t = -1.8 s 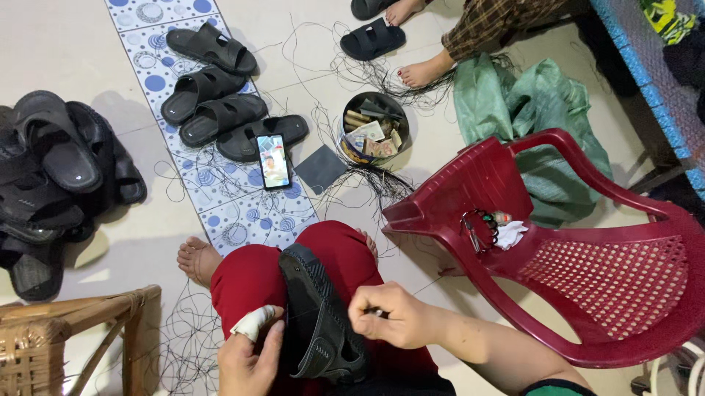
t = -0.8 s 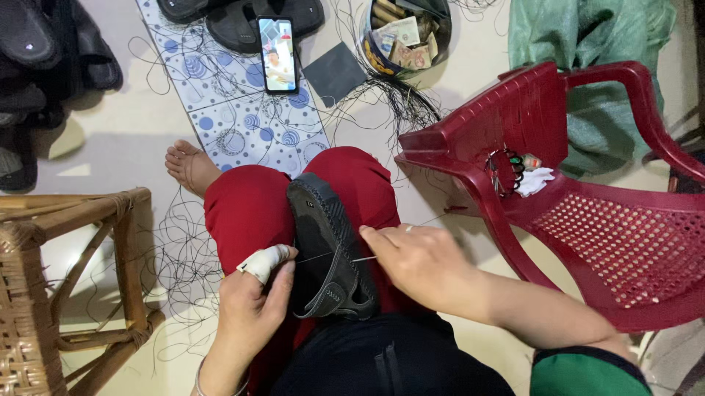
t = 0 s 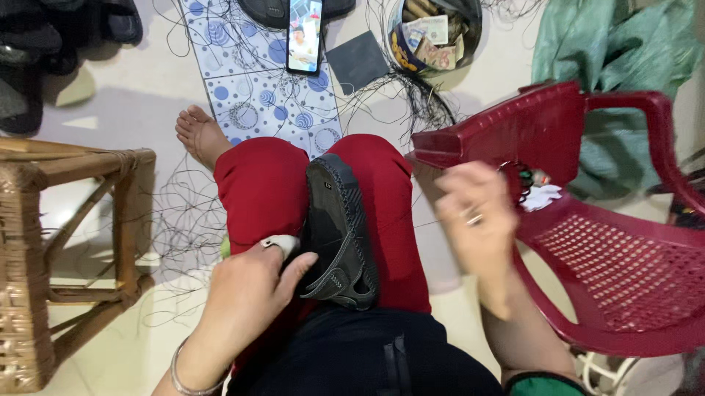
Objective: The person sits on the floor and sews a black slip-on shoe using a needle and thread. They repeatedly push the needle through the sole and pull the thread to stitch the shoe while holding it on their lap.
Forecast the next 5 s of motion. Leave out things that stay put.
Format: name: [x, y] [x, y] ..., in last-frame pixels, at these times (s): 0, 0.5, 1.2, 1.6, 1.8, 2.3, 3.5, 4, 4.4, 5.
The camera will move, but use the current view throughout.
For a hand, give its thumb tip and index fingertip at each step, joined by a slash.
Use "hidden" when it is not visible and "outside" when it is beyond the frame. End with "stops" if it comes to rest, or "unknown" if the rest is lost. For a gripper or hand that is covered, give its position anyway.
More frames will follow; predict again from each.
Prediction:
sewing awl with wooden handle: [471, 217] hidden hidden [403, 229] [404, 232] [369, 229] [425, 209] [415, 219] [407, 225] hidden
black sewing thread: [377, 240] [363, 258] [308, 231] [247, 248] [253, 248] hidden [287, 227] [373, 223] stops
left hand: [311, 260]/[293, 253] [328, 248]/[304, 229] [253, 231]/[236, 212] [355, 260]/[322, 271] [355, 252]/[332, 273] [336, 264]/[330, 260] [355, 270]/[340, 244] [351, 257]/[337, 229] [347, 258]/[342, 231] [317, 291]/[310, 297]
right hand: [481, 189]/[472, 178] [377, 270]/[360, 269] [429, 225]/[412, 192] [406, 243]/[368, 228] [424, 244]/[369, 225] [367, 241]/[361, 215] [396, 212]/[391, 218] [398, 233]/[402, 228] [390, 213]/[385, 223] [604, 163]/[613, 151]

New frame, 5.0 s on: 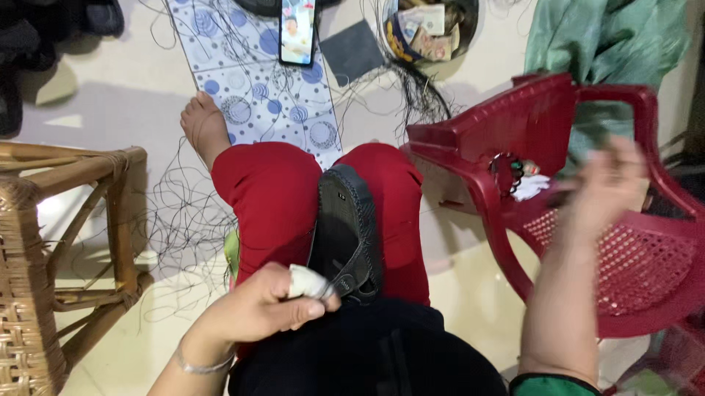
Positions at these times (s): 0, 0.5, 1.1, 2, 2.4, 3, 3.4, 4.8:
sewing awl with wooden handle: hidden hidden [443, 213] [369, 226] [368, 229] [364, 234] [437, 214] [422, 226]
black sewing thread: [379, 235] [382, 242] [285, 233] [311, 232] [294, 238] [271, 246] [371, 230] [294, 225]
left hand: [325, 300]/[318, 304] [159, 123]/[173, 112] [239, 235]/[253, 220] [353, 211]/[347, 158] [348, 241]/[328, 222] [348, 254]/[351, 233] [339, 241]/[323, 248] unknown
right hand: [598, 159]/[607, 147] [400, 241]/[389, 258] [420, 231]/[412, 187] [376, 234]/[377, 219] [371, 236]/[373, 222] [377, 236]/[363, 207] [418, 230]/[403, 217] [411, 215]/[407, 224]

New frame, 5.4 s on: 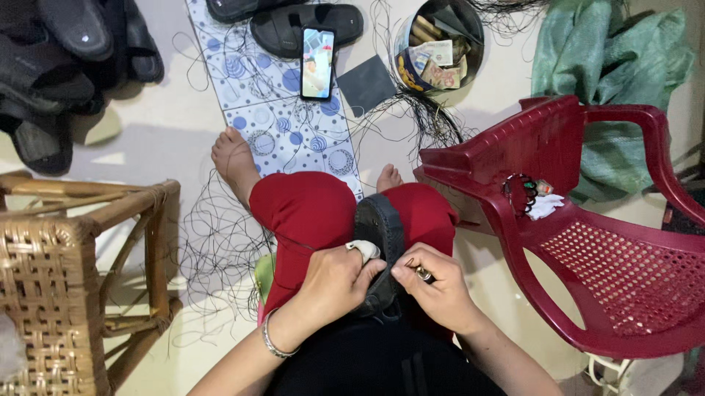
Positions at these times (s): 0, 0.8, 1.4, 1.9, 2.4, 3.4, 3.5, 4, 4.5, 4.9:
black slip-on sandal: [378, 253] [372, 246] [391, 260] [380, 266] [374, 267] [382, 264] [382, 264] [386, 269] stops
sewing awl with wooden handle: [423, 273] [419, 251] [429, 248] [421, 251] [418, 249] [447, 271] [447, 270] [422, 291] [579, 204] [445, 276]
black sewing thread: [295, 242] [292, 257] [318, 258] [317, 261] [316, 263] [409, 266] [407, 267] [381, 283] [428, 256] [401, 261]
left hand: [382, 263]/[353, 274] [377, 255]/[360, 268] [390, 253]/[383, 254] [366, 257]/[358, 256] [105, 253]/[88, 255] [371, 252]/[358, 258] [373, 251]/[358, 260] [377, 286]/[371, 297] [329, 300]/[315, 297] [305, 271]/[335, 284]
right hand: [395, 269]/[398, 274] [387, 257]/[392, 259] [401, 255]/[405, 259] [393, 253]/[399, 260] [389, 251]/[396, 259] [432, 261]/[431, 272] [432, 264]/[431, 275] [399, 286]/[385, 278] [606, 177]/[606, 174] [424, 279]/[412, 256]

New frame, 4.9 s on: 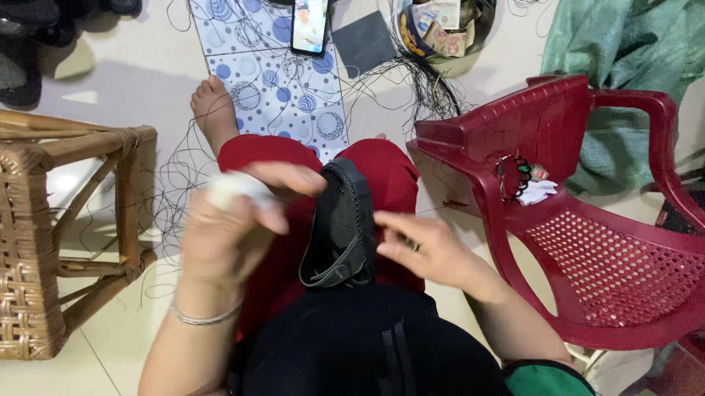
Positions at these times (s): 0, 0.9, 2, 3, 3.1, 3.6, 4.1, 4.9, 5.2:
sewing awl with wooden handle: [410, 243] [431, 216] [361, 224] [413, 233] [411, 236] [424, 244] [418, 246] [418, 242] [402, 240]
black sewing thread: [369, 224] [299, 226] hidden [372, 233] [372, 232] [380, 237] [375, 231] [379, 255] [368, 245]
left hand: [233, 205]/[270, 226] [235, 226]/[237, 235] [353, 246]/[333, 177] [340, 233]/[331, 233] [341, 228]/[330, 231] [339, 210]/[322, 217] [333, 207]/[320, 230] [322, 218]/[306, 230] [317, 217]/[302, 233]
right hand: [389, 243]/[379, 220] [410, 234]/[402, 186] [365, 231]/[367, 215] [396, 227]/[389, 242] [398, 224]/[397, 243] [405, 236]/[399, 251] [411, 223]/[406, 239] [400, 234]/[398, 233] [371, 242]/[372, 256]

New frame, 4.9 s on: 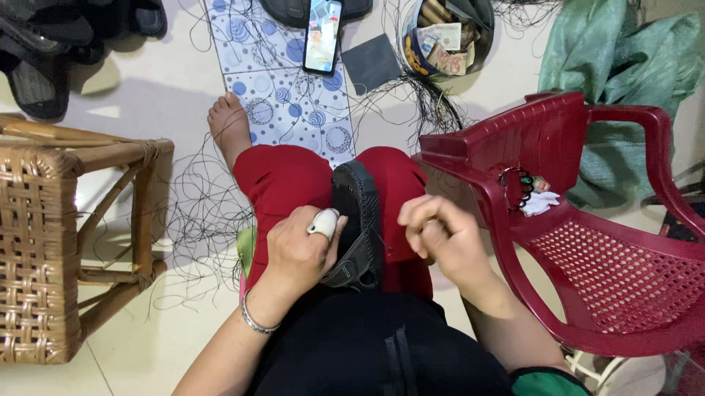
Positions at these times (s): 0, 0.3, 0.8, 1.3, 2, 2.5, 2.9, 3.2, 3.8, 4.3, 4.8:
sewing awl with wooden handle: [433, 236] [417, 235] [386, 248] [592, 156] [433, 215] [446, 198] [392, 225] [408, 222] [356, 211] stops
black sewing thread: [394, 251] [384, 242] [353, 238] [398, 225] [316, 206] [298, 226] [315, 220] [350, 223] hidden hidden hidden
left hand: [339, 216]/[324, 228] [335, 215]/[319, 231] [348, 241]/[357, 237] [300, 266]/[280, 272] [211, 137]/[246, 151] [188, 225]/[210, 231] [270, 200]/[223, 173] [368, 250]/[344, 171] [358, 236]/[343, 161] stops
right hand: [416, 229]/[412, 229] [388, 237]/[388, 251] [361, 247]/[356, 238] [592, 158]/[586, 138] [433, 177]/[425, 205] [417, 211]/[417, 175] [406, 238]/[382, 214] [403, 233]/[374, 217] [365, 216]/[367, 205] [369, 216]/[372, 205] [369, 217]/[373, 207]

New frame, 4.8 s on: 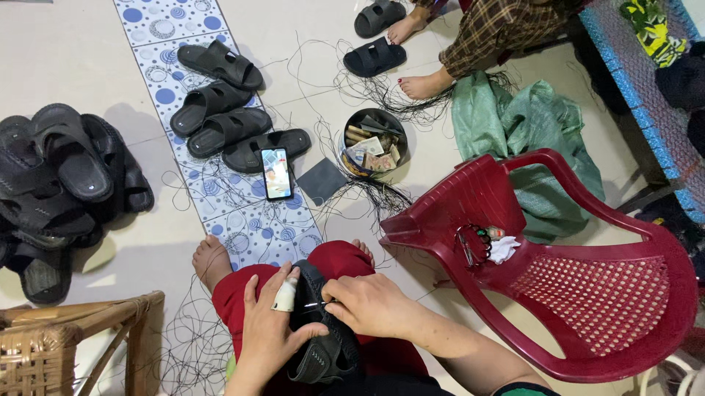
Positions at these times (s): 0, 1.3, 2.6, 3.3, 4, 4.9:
sewing awl with wooden handle: [322, 305] [322, 307] [339, 319] [390, 284] [368, 295] [369, 319]
left hand: [328, 329]/[295, 269] [330, 361]/[326, 362] [326, 332]/[311, 332] [305, 314]/[303, 311] [307, 313]/[302, 312] [316, 326]/[298, 326]
right hand: [329, 308]/[331, 298] [329, 310]/[334, 302] [350, 319]/[335, 308] [374, 270]/[377, 285] [356, 291]/[360, 304] [351, 305]/[351, 311]

